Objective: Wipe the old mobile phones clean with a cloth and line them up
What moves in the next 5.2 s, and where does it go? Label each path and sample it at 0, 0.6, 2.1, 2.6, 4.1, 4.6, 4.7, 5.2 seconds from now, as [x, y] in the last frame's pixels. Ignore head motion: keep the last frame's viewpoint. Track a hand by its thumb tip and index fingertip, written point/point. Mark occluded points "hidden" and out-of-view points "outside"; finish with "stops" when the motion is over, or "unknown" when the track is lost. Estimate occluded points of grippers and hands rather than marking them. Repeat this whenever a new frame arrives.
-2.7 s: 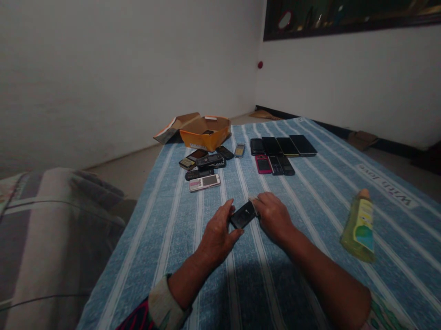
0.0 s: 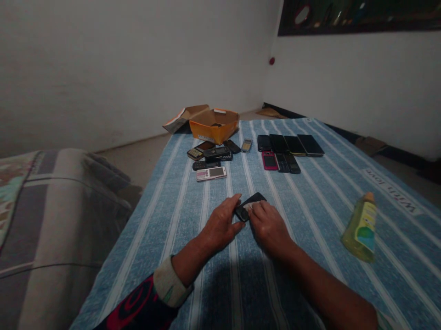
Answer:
small black mobile phone: [249, 205] [250, 203] [243, 207] [249, 205] [262, 210] [252, 204] stops
off-white wiping cloth: [249, 207] [243, 206] [245, 204] [263, 196] [278, 196] [265, 207] [263, 205] [262, 203]
left hand: [240, 222]/[243, 195] [239, 221]/[243, 195] [243, 220]/[241, 194] [243, 220]/[241, 194] [253, 204]/[266, 203] [250, 212]/[249, 204] stops
right hand: [249, 217]/[244, 212] [245, 219]/[241, 214] [248, 207]/[246, 203] [263, 207]/[258, 203] [287, 202]/[272, 191] [270, 205]/[260, 198] [265, 206]/[259, 200] [262, 208]/[258, 202]

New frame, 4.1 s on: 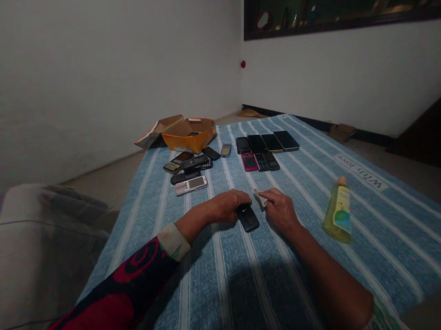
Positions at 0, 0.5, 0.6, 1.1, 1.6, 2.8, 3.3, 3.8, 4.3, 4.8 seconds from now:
small black mobile phone: [247, 216] [237, 212] [236, 211] [236, 213] [236, 211] [237, 211] stops
off-white wiping cloth: [261, 198] [250, 212] [248, 211] [246, 208] [245, 204] [244, 204] [246, 206] [264, 202] [265, 206] [268, 207]
left hand: [237, 211]/[249, 208] [236, 219]/[234, 212] [237, 220]/[234, 211] [238, 221]/[233, 214] [238, 220]/[232, 214] [238, 220]/[232, 213] [237, 221]/[232, 213] [237, 219]/[233, 210] [239, 217]/[235, 210] [241, 217]/[235, 210]
right hand: [270, 203]/[254, 195] [254, 209]/[244, 204] [250, 211]/[243, 206] [247, 213]/[243, 208] [246, 214]/[243, 209] [248, 208]/[242, 203] [250, 212]/[243, 209] [273, 208]/[258, 197] [262, 205]/[260, 196] [266, 204]/[263, 197]

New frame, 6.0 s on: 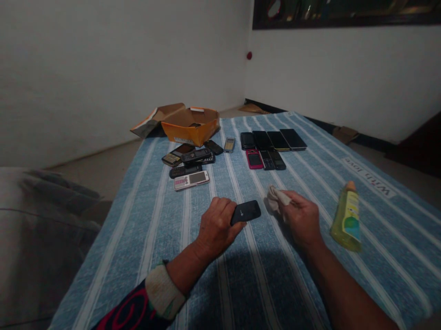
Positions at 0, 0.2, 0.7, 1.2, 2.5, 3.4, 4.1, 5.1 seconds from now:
off-white wiping cloth: [277, 200] [263, 209] [250, 207] [249, 204] [249, 203] [250, 208] [256, 213] [271, 212]
right hand: [277, 201]/[273, 195] [273, 213]/[258, 204] [254, 215]/[247, 213] [254, 213]/[246, 209] [255, 213]/[248, 209] [253, 213]/[248, 209] [264, 216]/[250, 216] [273, 213]/[266, 201]

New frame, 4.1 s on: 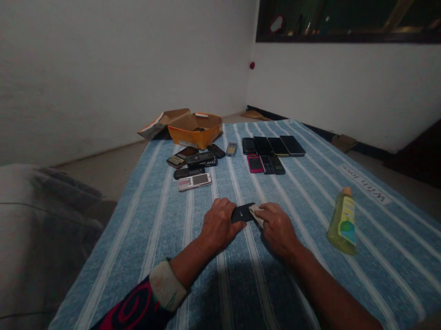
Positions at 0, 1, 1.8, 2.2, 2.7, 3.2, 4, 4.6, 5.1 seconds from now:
off-white wiping cloth: [256, 214] [270, 214] [269, 205] [245, 213] [245, 215] [247, 216] [251, 219] [248, 208] [250, 213]
right hand: [263, 218]/[250, 218] [272, 215]/[266, 203] [270, 206]/[266, 198] [253, 219]/[241, 211] [251, 219]/[241, 211] [251, 221]/[241, 212] [256, 222]/[249, 214] [251, 212]/[250, 215] [254, 213]/[251, 216]

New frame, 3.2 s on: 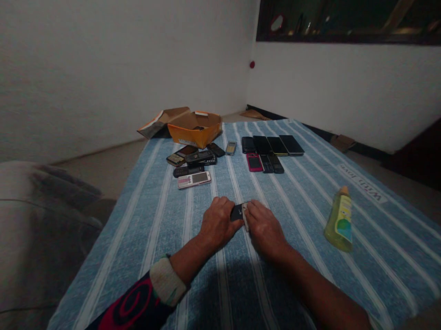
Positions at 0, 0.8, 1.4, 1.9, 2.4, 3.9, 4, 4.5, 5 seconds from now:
off-white wiping cloth: [245, 214] [249, 216] [247, 206] [248, 210] [249, 211] [251, 212] [250, 206] [250, 213] [254, 222]
right hand: [249, 218]/[239, 209] [254, 220]/[247, 212] [249, 210]/[248, 212] [252, 211]/[249, 213] [251, 212]/[248, 214] [253, 213]/[250, 214] [255, 210]/[253, 213] [252, 213]/[251, 214] [255, 223]/[251, 220]

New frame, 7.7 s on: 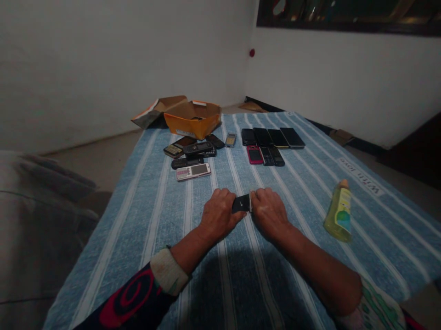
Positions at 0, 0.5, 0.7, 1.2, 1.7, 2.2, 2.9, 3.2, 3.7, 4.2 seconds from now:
off-white wiping cloth: [251, 200] [250, 203] [247, 203] [241, 201] [247, 200] [246, 207] [245, 203] [246, 200] [245, 207] [244, 198]
left hand: [243, 211]/[236, 206] [242, 212]/[235, 205] [240, 210]/[235, 205] [239, 209]/[234, 204] [238, 209]/[233, 205] [239, 211]/[234, 205] [229, 213]/[226, 206] stops
right hand: [254, 203]/[252, 203] [251, 204]/[249, 202] [250, 203]/[249, 207] [245, 203]/[244, 205] [250, 204]/[248, 205] [248, 208]/[246, 209] [248, 206]/[245, 207] [250, 202]/[248, 205] [248, 207]/[246, 209] [248, 201]/[246, 204]

